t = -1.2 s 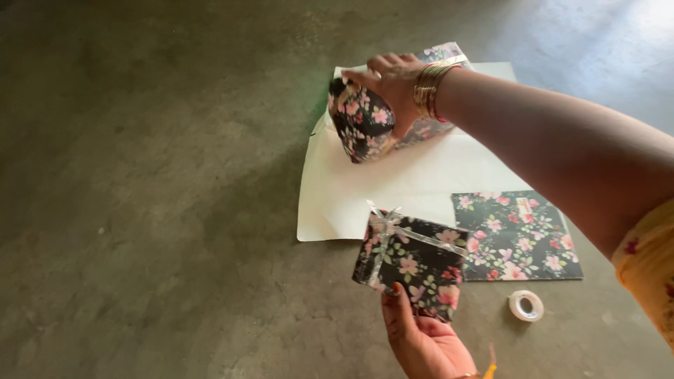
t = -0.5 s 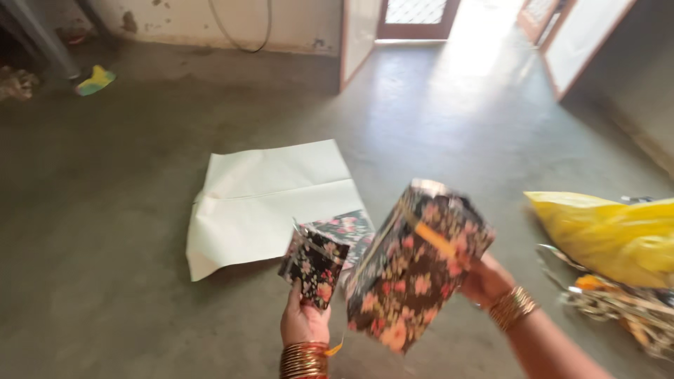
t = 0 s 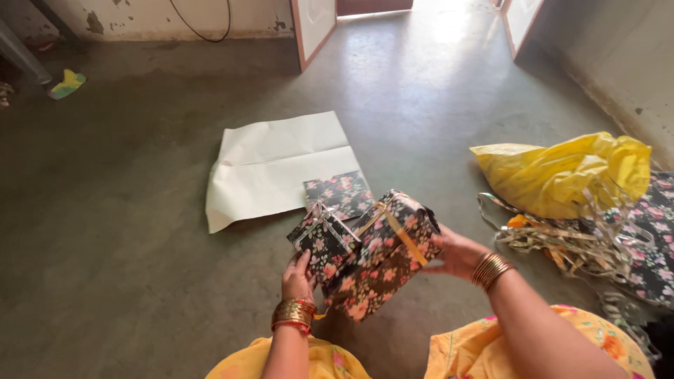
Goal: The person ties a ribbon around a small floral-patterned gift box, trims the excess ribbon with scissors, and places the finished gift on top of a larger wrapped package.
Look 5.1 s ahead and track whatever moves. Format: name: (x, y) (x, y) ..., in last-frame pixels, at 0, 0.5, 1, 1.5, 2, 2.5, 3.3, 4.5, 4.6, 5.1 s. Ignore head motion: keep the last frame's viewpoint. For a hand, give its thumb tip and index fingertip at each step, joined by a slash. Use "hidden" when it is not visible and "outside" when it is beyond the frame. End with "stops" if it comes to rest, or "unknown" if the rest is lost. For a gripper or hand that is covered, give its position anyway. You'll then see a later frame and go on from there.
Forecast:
small floral gift box with silver ribbon: (324, 242) (363, 249) (375, 248) (392, 241) (392, 246) (381, 232) (375, 239) (327, 232) stops
large floral wrapped package with gold ribbon: (383, 256) (389, 270) (370, 263) (370, 263) (370, 263) (370, 263) (370, 263) (329, 254) (326, 248) (322, 239)
left hand: (307, 253)/(309, 247) (349, 253)/(342, 244) (372, 261)/(344, 237) (399, 273)/(365, 232) (400, 284)/(364, 222) (385, 268)/(346, 204) (373, 276)/(363, 205) (281, 252)/(281, 242) (287, 259)/(277, 244) (264, 245)/(274, 241)
right hand: (433, 239)/(420, 228) (419, 253)/(427, 260) (421, 241)/(428, 239) (416, 244)/(419, 236) (416, 245)/(418, 231) (403, 243)/(406, 224) (402, 250)/(394, 227) (380, 253)/(378, 222) (374, 250)/(374, 220) (376, 225)/(389, 211)

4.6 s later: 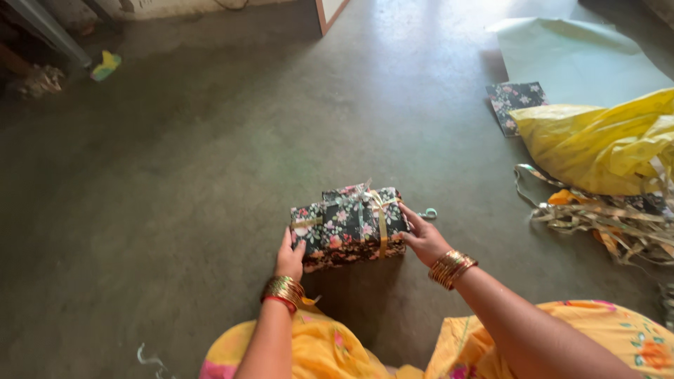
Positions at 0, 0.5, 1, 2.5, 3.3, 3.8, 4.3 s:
small floral gift box with silver ribbon: (347, 216) (347, 216) (347, 216) (418, 178) (435, 179) (346, 207) (341, 216)
large floral wrapped package with gold ribbon: (349, 232) (342, 222) (338, 227) (340, 221) (355, 212) stops
left hand: (304, 240)/(294, 224) (282, 226)/(291, 222) (292, 223)/(309, 223) (306, 233)/(304, 216) (334, 256)/(298, 208) (342, 256)/(304, 203) (345, 254)/(301, 203)
right hand: (396, 235)/(397, 203) (400, 209)/(412, 194) (372, 200)/(399, 185) (419, 171)/(418, 171) (425, 190)/(449, 162) (332, 231)/(365, 177) (335, 229)/(373, 181)

